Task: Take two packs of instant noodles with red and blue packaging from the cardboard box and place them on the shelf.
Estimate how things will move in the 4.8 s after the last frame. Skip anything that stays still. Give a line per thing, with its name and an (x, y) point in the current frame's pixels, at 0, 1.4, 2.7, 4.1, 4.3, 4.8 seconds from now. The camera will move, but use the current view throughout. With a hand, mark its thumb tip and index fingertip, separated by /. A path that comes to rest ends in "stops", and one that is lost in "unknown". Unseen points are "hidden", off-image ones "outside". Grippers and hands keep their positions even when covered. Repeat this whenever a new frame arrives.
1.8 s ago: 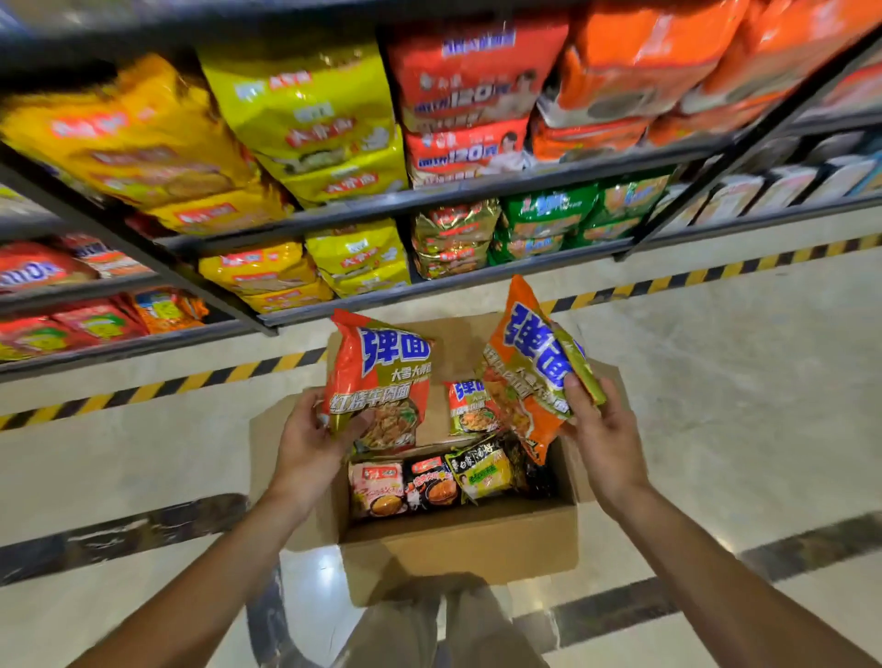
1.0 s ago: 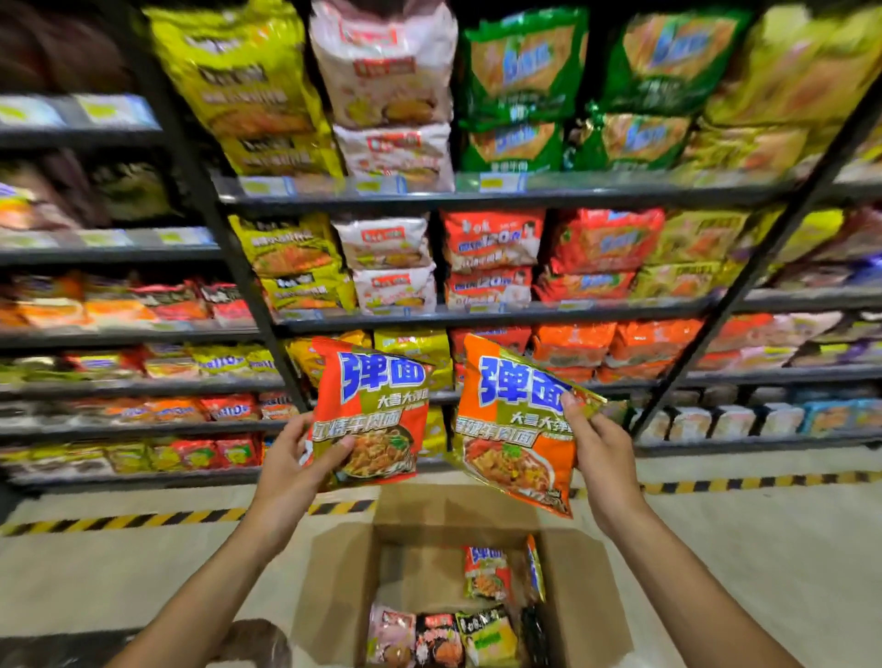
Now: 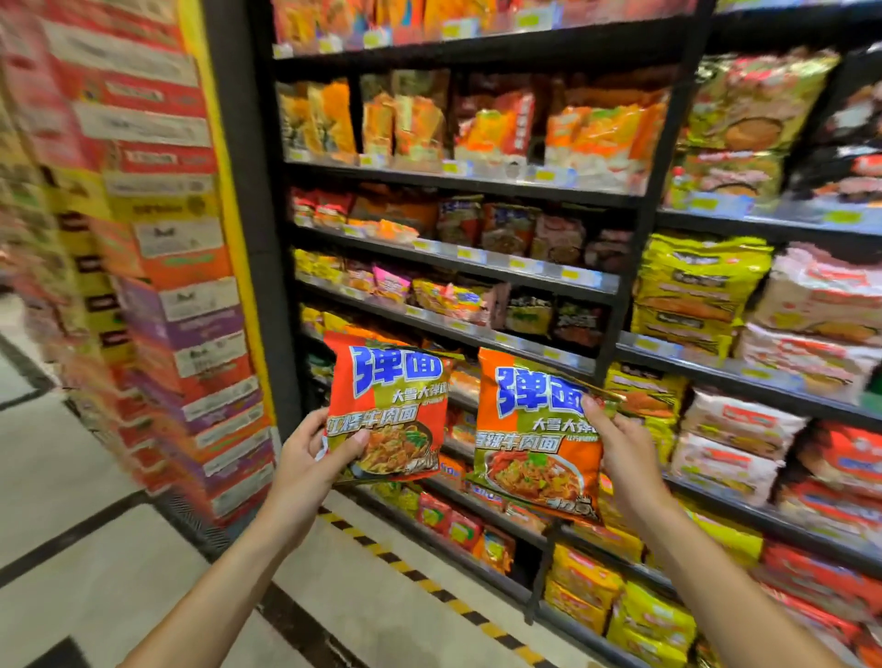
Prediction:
red noodle pack with blue lettering: (389, 409) (409, 269) (457, 230) stops
orange noodle pack with blue lettering: (540, 435) (484, 292) (521, 246) (504, 234) stops
left hand: (369, 434)/(356, 412) (393, 268)/(390, 260) (438, 221)/(429, 216) (445, 236)/(452, 241) (443, 234)/(451, 237) (424, 240)/(433, 232)
right hand: (581, 403)/(567, 422) (490, 255)/(488, 273) (525, 226)/(517, 226) (476, 240)/(482, 247) (475, 240)/(483, 245) (459, 247)/(472, 236)

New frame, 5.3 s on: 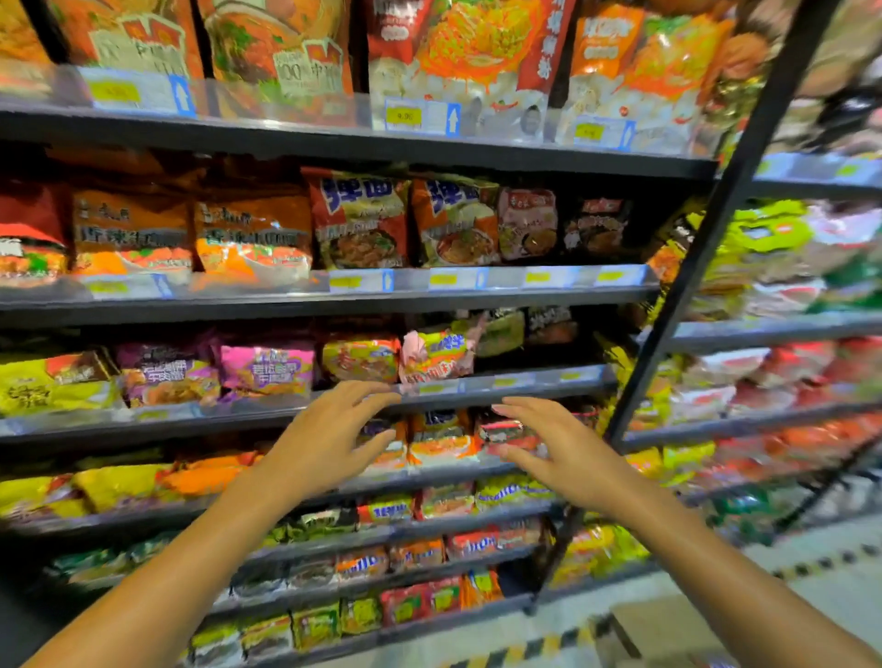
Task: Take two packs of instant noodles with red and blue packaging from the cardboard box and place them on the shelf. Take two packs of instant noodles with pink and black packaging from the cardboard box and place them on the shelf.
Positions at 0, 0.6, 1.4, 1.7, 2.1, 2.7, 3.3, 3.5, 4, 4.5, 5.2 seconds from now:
left hand: (402, 438)/(402, 401) outside/(742, 608) outside outside outside outside outside outside outside outside outside
right hand: (504, 452)/(499, 407) outside outside outside outside outside outside outside outside outside outside

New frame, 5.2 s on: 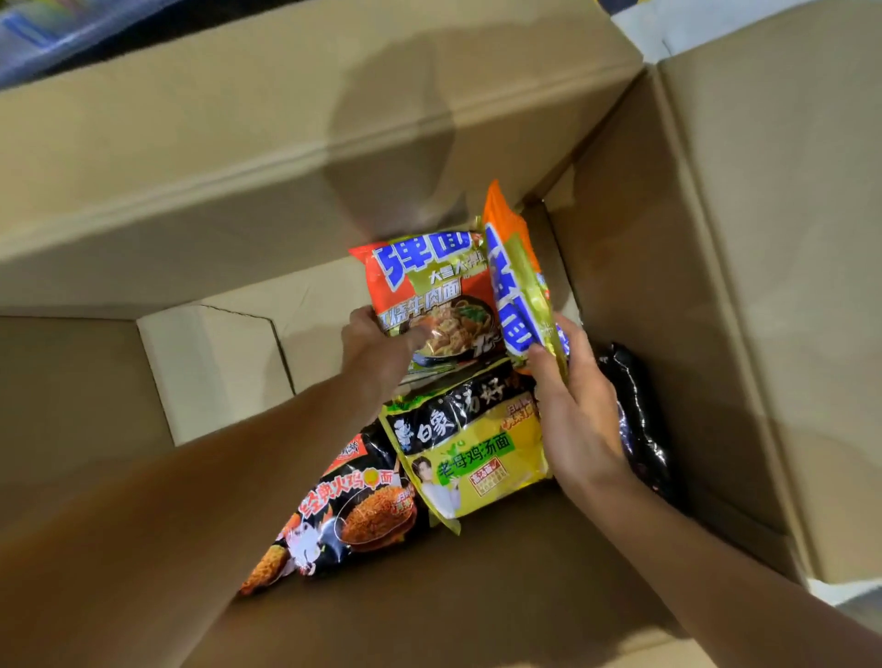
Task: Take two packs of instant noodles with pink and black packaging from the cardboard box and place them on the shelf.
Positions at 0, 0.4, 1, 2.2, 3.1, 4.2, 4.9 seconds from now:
red noodle pack with blue lettering: (431, 300) (404, 305) (158, 363) hidden hidden hidden hidden
orange noodle pack with blue lettering: (521, 282) (474, 297) (263, 316) hidden hidden hidden hidden
left hand: (431, 326)/(390, 312) (431, 333)/(390, 320) (175, 424)/(120, 384) unknown
right hand: (521, 345)/(539, 309) (489, 368)/(517, 305) (496, 322)/(482, 305) unknown

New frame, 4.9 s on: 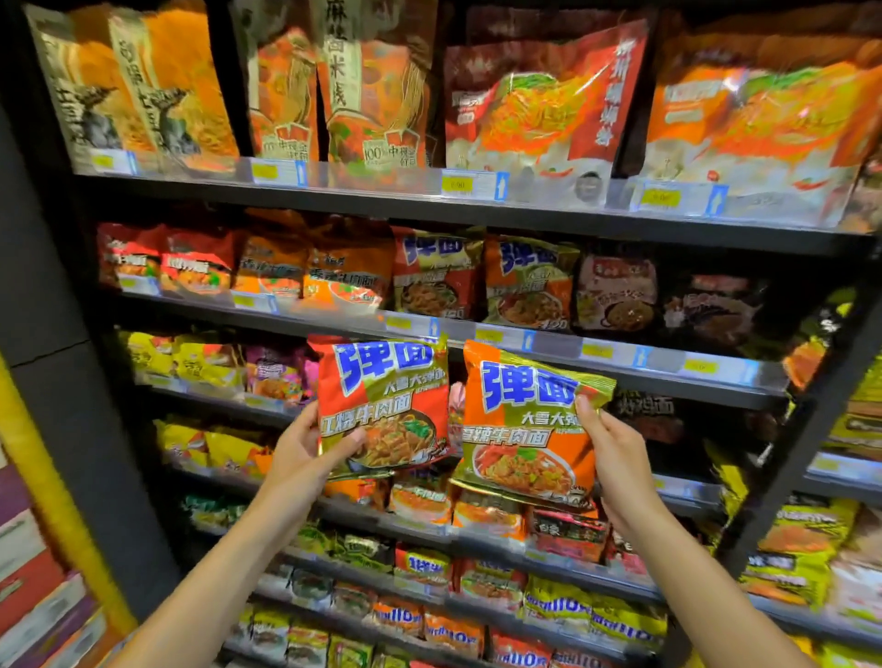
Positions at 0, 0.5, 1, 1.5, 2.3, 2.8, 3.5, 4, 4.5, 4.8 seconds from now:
red noodle pack with blue lettering: (383, 405) (392, 281) (422, 268) (427, 279) (426, 274) (429, 272) (432, 274) (425, 277) stops
orange noodle pack with blue lettering: (532, 428) (506, 367) (515, 354) (537, 318) (530, 293) (521, 285) (532, 280) (523, 287) stops
left hand: (365, 431)/(353, 397) (373, 295)/(368, 279) (408, 277)/(388, 270) (407, 292)/(392, 263) (462, 325)/(470, 305) (447, 314)/(450, 286) (448, 325)/(445, 304) (428, 351)/(432, 322) (401, 544)/(437, 490) outside/(472, 594)
right hand: (574, 391)/(558, 425) (546, 341)/(528, 355) (552, 326)/(537, 343) (569, 277)/(556, 295) (572, 277)/(586, 298) (506, 315)/(502, 308) (510, 319)/(510, 322) (516, 361)/(527, 328) (491, 586)/(521, 533) outside

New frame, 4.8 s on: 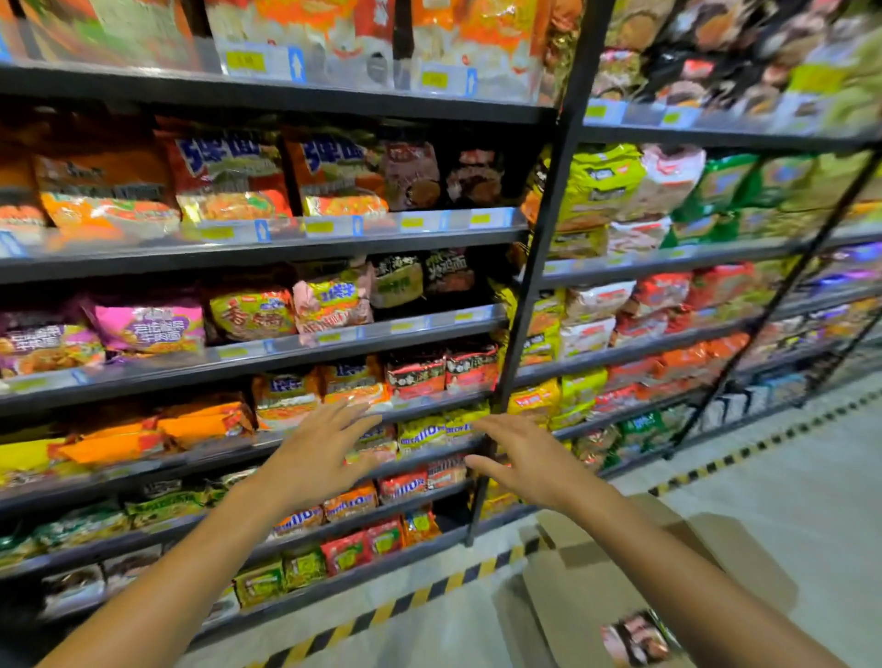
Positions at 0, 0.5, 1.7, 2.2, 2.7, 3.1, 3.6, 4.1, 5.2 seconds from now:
pink noodle pack: (619, 643) (619, 643) (619, 643) (619, 643) (619, 643) (619, 643) (617, 646) (618, 647) (619, 524)
black noodle pack with red label: (648, 636) (648, 636) (648, 636) (648, 636) (648, 636) (648, 636) (648, 636) (644, 639) (674, 533)
left hand: (379, 453)/(380, 412) (754, 583)/(688, 532) (701, 528)/(679, 526) (667, 545)/(645, 549) (624, 619)/(612, 608) (606, 640)/(587, 616) (615, 640)/(607, 634) (628, 647)/(606, 637) (626, 534)/(619, 523)
right hand: (468, 455)/(472, 418) (867, 630)/(828, 581) (786, 531)/(776, 521) (715, 542)/(703, 532) (683, 612)/(670, 600) (671, 637)/(658, 624) (663, 632)/(646, 612) (666, 642)/(650, 617) (679, 535)/(679, 534)

